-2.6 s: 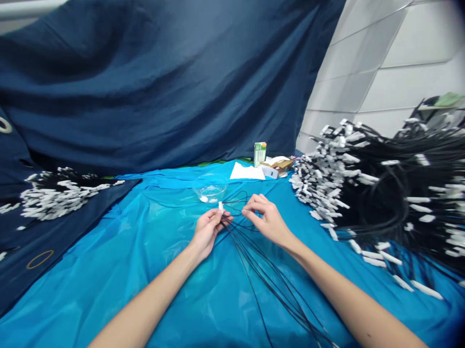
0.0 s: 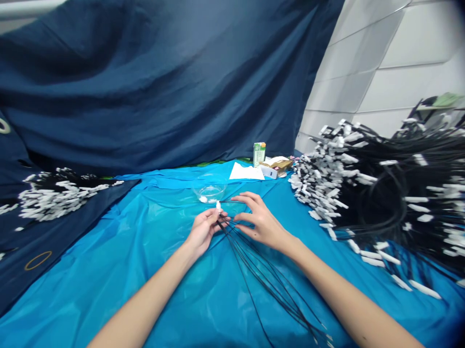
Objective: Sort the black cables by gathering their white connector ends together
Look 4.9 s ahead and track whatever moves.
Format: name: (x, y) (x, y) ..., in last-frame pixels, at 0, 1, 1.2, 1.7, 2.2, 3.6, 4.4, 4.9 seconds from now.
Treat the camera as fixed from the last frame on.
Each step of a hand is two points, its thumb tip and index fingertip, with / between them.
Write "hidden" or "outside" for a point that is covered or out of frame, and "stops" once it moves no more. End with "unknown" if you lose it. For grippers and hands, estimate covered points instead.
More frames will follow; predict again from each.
left hand: (220, 210)/(223, 213) (218, 210)/(221, 210) (218, 210)/(222, 210) (221, 213)/(224, 213) (224, 212)/(225, 215) (226, 213)/(227, 216) (225, 213)/(227, 216) (230, 217)/(231, 219)
right hand: (238, 225)/(234, 222) (239, 223)/(230, 222) (239, 224)/(228, 221) (273, 184)/(267, 180) (245, 209)/(242, 207) (248, 208)/(244, 217) (247, 206)/(246, 216) (241, 213)/(245, 217)

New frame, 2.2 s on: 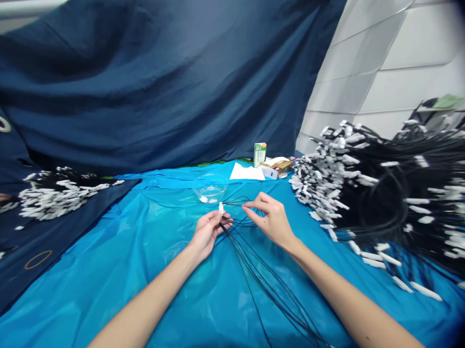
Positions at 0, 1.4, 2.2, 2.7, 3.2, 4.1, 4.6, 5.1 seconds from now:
left hand: (224, 213)/(226, 215) (226, 213)/(228, 216) (226, 213)/(227, 216) (231, 217)/(232, 220) (235, 220)/(235, 224) stops
right hand: (246, 209)/(243, 207) (248, 208)/(244, 217) (248, 206)/(247, 217) (242, 213)/(245, 217) (241, 214)/(243, 223) stops

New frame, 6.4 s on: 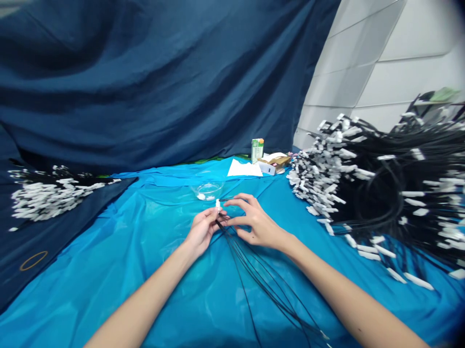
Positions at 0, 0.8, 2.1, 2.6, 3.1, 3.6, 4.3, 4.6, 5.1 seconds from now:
left hand: (220, 210)/(223, 212) (222, 211)/(225, 214) (223, 209)/(224, 211) (223, 209)/(223, 210) (222, 208)/(223, 210) (223, 210)/(224, 211) (230, 213)/(229, 216) (232, 216)/(232, 219) (233, 217)/(233, 219)
right hand: (237, 229)/(223, 226) (273, 178)/(271, 168) (240, 207)/(238, 212) (239, 209)/(237, 215) (241, 207)/(238, 213) (241, 207)/(238, 213) (237, 213)/(240, 216) (237, 216)/(238, 221) (237, 213)/(237, 221)

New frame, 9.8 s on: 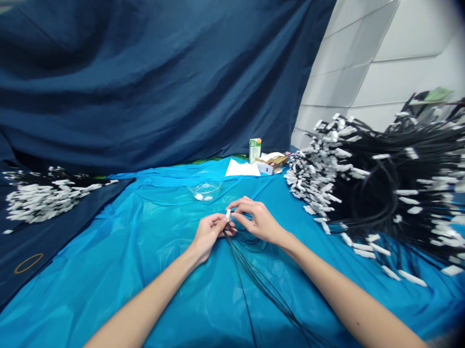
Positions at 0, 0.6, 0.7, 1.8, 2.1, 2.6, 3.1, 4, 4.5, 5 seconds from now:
left hand: (231, 219)/(231, 220) (223, 213)/(224, 215) (223, 213)/(224, 215) (219, 211)/(219, 213) (220, 212)/(220, 212) (215, 210)/(217, 209) (213, 209)/(216, 208) (220, 213)/(223, 212) (218, 213)/(221, 211) (214, 210)/(217, 210)
right hand: (234, 215)/(235, 221) (236, 210)/(236, 198) (236, 210)/(235, 199) (243, 202)/(240, 197) (245, 196)/(243, 196) (250, 191)/(250, 187) (231, 225)/(224, 221) (228, 227)/(225, 223) (265, 182)/(254, 182) (263, 183)/(255, 182)

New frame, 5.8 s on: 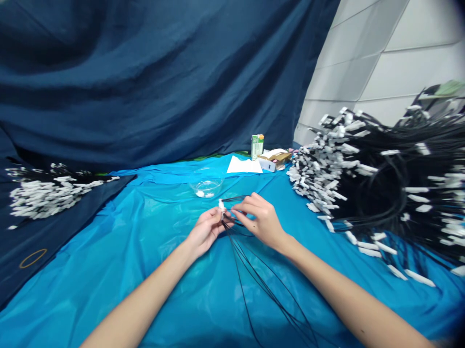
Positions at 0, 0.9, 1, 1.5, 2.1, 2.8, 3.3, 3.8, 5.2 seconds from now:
right hand: (234, 213)/(233, 212) (234, 214)/(234, 215) (234, 214)/(234, 216) (234, 214)/(234, 217) (233, 214)/(232, 216) (233, 215)/(232, 217) (234, 216)/(231, 217) (233, 215)/(229, 213) (229, 231)/(221, 229)

